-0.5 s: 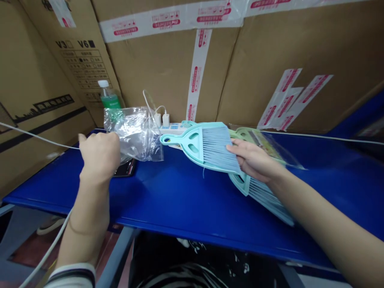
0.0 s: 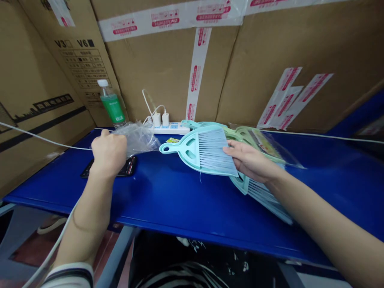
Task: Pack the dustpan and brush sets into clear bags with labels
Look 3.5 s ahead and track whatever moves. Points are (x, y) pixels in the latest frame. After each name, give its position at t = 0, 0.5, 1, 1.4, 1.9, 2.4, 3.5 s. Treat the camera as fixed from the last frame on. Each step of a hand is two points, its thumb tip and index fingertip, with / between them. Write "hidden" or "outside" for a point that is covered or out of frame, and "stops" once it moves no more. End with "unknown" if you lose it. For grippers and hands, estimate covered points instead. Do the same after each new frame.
light blue hand brush: (200, 150) (201, 151) (201, 155) (210, 157) (219, 155) (248, 160) (270, 183)
light blue dustpan: (202, 158) (201, 158) (201, 161) (206, 161) (210, 141) (186, 129) (205, 132)
clear plastic bag: (136, 138) (132, 138) (127, 138) stops
clear plastic bag: (270, 148) (270, 148) (270, 148) (270, 148) (270, 148) (270, 148) (264, 135)
left hand: (125, 140)/(123, 152) (128, 142)/(117, 151) (172, 162)/(173, 150) (182, 164)/(180, 153) (184, 163)/(184, 152) (165, 140)/(161, 130) (183, 132)/(182, 126)
right hand: (214, 151)/(210, 142) (214, 150)/(210, 143) (215, 151)/(207, 146) (215, 158)/(213, 159) (203, 176)/(210, 178) (233, 165)/(239, 174) (242, 146)/(243, 142)

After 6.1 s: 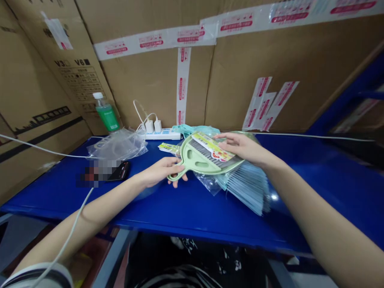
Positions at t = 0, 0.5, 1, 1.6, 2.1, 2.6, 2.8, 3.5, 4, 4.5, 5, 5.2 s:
green brush with grey bristles: (204, 155) (195, 163) (195, 170) (195, 172) (192, 173) (194, 166) (196, 166) (194, 162) (195, 162) (195, 163) (194, 159) (191, 161)
green dustpan: (205, 163) (196, 171) (196, 178) (195, 180) (192, 180) (195, 174) (197, 174) (196, 170) (196, 170) (196, 172) (195, 167) (193, 169)
clear plastic bag: (216, 162) (204, 173) (202, 181) (199, 187) (195, 185) (199, 178) (201, 179) (199, 174) (199, 174) (198, 176) (197, 172) (193, 172)
yellow printed paper label: (211, 147) (201, 155) (202, 161) (190, 137) (172, 143) (165, 146) stops
left hand: (189, 167)/(185, 171) (182, 178)/(179, 180) (182, 183)/(179, 184) (182, 187)/(178, 188) (182, 187)/(176, 187) (179, 178)/(174, 179) (178, 177)/(174, 178) (168, 161)/(166, 164) (169, 162)/(167, 165) (169, 162)/(167, 166) (185, 196)/(179, 175) (174, 177)/(180, 177)
right hand: (215, 145)/(209, 140) (206, 153)/(212, 154) (207, 161)/(198, 151) (195, 132)/(187, 129) (178, 142)/(174, 139) (204, 148)/(200, 147) (209, 152)/(201, 150) (213, 152)/(205, 150) (212, 154)/(202, 150) (211, 160)/(199, 149) (207, 155)/(201, 147) (205, 156)/(198, 147)

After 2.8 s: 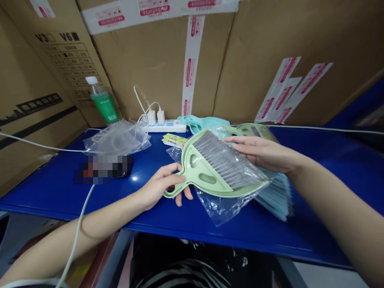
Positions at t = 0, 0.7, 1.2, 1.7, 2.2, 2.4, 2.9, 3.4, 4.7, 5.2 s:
green brush with grey bristles: (214, 166) (209, 160) (209, 160) (209, 161) (209, 156) (206, 158) (216, 137) (213, 141) (204, 151) (205, 153)
green dustpan: (214, 175) (212, 170) (212, 170) (211, 171) (211, 166) (208, 168) (217, 147) (213, 150) (205, 161) (206, 162)
clear plastic bag: (226, 184) (222, 178) (223, 178) (221, 179) (220, 175) (216, 175) (135, 136) (104, 140) (114, 135) (112, 138)
left hand: (190, 177)/(184, 178) (177, 158)/(174, 161) (178, 159)/(175, 162) (178, 159)/(175, 163) (199, 200)/(192, 175) (185, 178)/(193, 179) (123, 151)/(135, 143) (93, 142)/(84, 129) (144, 148)/(139, 152) (181, 165)/(178, 152)
right hand: (226, 147)/(213, 144) (231, 148)/(219, 144) (229, 149)/(216, 145) (229, 157)/(211, 144) (223, 150)/(213, 141) (221, 152)/(209, 140) (234, 138)/(229, 125) (231, 139)/(224, 128) (223, 147)/(216, 135) (222, 149)/(215, 136)

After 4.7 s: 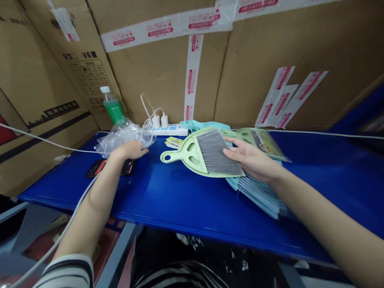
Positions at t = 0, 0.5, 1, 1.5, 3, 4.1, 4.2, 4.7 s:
green brush with grey bristles: (203, 153) (203, 154) (206, 153) (212, 158) (252, 165) stops
green dustpan: (203, 162) (204, 163) (205, 162) (207, 149) (208, 127) (220, 132) (220, 132) (215, 131)
green dustpan: (246, 134) (246, 134) (246, 134) (246, 134) (248, 136) (254, 134) stops
clear plastic bag: (271, 146) (271, 146) (271, 146) (271, 146) (264, 131) (269, 129) stops
left hand: (148, 149)/(144, 152) (180, 164)/(179, 153) (189, 164)/(184, 155) (196, 169)/(191, 158) (192, 120)/(195, 119) (204, 124)/(209, 123) (205, 124)/(209, 124) (195, 122)/(201, 126)
right hand: (218, 149)/(214, 138) (217, 150)/(214, 139) (214, 165)/(211, 166) (205, 176)/(217, 180) (250, 139)/(254, 146) (261, 141)/(258, 145) (261, 140)/(258, 145) (254, 147)/(258, 148)

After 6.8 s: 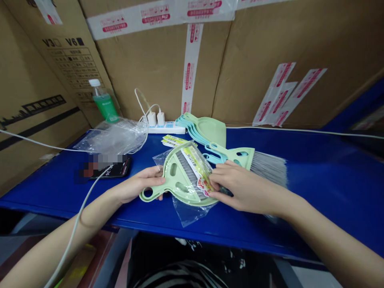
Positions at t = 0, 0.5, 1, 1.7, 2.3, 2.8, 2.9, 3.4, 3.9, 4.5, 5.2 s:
light blue hand brush: hidden (236, 179) (235, 178) (236, 167) hidden hidden hidden hidden hidden hidden hidden
green brush with grey bristles: (251, 158) (250, 153) (253, 154) (256, 151) (259, 156) stops
green brush with grey bristles: (184, 174) (184, 175) (177, 161) (183, 175) (185, 178) (186, 180) (186, 180) (188, 181) (192, 185) (195, 195) (193, 198)
green dustpan: (187, 184) (188, 185) (181, 170) (187, 184) (189, 187) (191, 190) (191, 190) (192, 191) (196, 194) (198, 204) (196, 207)
clear plastic bag: (193, 189) (195, 188) (186, 173) (193, 184) (195, 189) (197, 191) (197, 191) (200, 192) (203, 196) (208, 204) (207, 207)
yellow printed paper label: (197, 169) (198, 171) (191, 156) (197, 169) (201, 174) (202, 176) (203, 176) (206, 179) (212, 177) (201, 149) (175, 143)
stack of light blue brushes: (216, 158) (252, 195) (253, 195) (242, 171) (246, 155) stops
left hand: (172, 181)/(175, 178) (172, 184)/(176, 180) (164, 173)/(168, 167) (170, 182)/(176, 172) (171, 186)/(178, 177) (171, 188)/(178, 180) (171, 188)/(177, 180) (171, 188)/(177, 181) (172, 191)/(177, 186) (173, 194)/(175, 188) (169, 187)/(169, 192)
right hand: (209, 192)/(220, 197) (231, 171)/(240, 177) (223, 166)/(219, 158) (233, 171)/(223, 159) (217, 169)/(210, 173) (213, 166)/(219, 178) (211, 166)/(221, 180) (216, 166)/(211, 172) (214, 173)/(201, 158) (210, 142)/(201, 141) (189, 140)/(183, 144)

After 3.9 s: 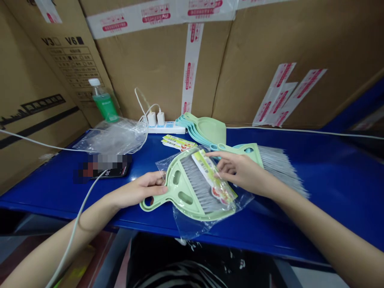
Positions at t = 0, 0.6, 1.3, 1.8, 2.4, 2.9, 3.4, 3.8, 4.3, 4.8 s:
green brush with grey bristles: (192, 185) (195, 195) (193, 198) (191, 179) (191, 177) (193, 163) (200, 153) (198, 155) (187, 174) (188, 171)
green dustpan: (196, 194) (198, 204) (196, 207) (194, 189) (195, 188) (196, 172) (202, 163) (200, 164) (190, 184) (192, 181)
clear plastic bag: (203, 196) (208, 204) (207, 207) (204, 190) (204, 186) (203, 175) (173, 159) (107, 112) (110, 138) (110, 138)
yellow printed paper label: (212, 177) (201, 149) (175, 143) (171, 141) stops
left hand: (172, 191)/(177, 186) (173, 194)/(174, 188) (169, 187)/(169, 192) (168, 172)/(167, 176) (163, 167)/(164, 170) (163, 181)/(177, 179) (143, 165)/(157, 164) (118, 151)/(109, 130) (148, 163)/(152, 150) (165, 178)/(165, 166)
right hand: (214, 173)/(201, 158) (211, 142)/(201, 141) (189, 140)/(183, 144) (215, 157)/(207, 155) (206, 162)/(210, 138) (209, 152)/(218, 134) (219, 144)/(229, 126) (217, 146)/(228, 129) (206, 160)/(211, 137) (215, 149)/(216, 126)

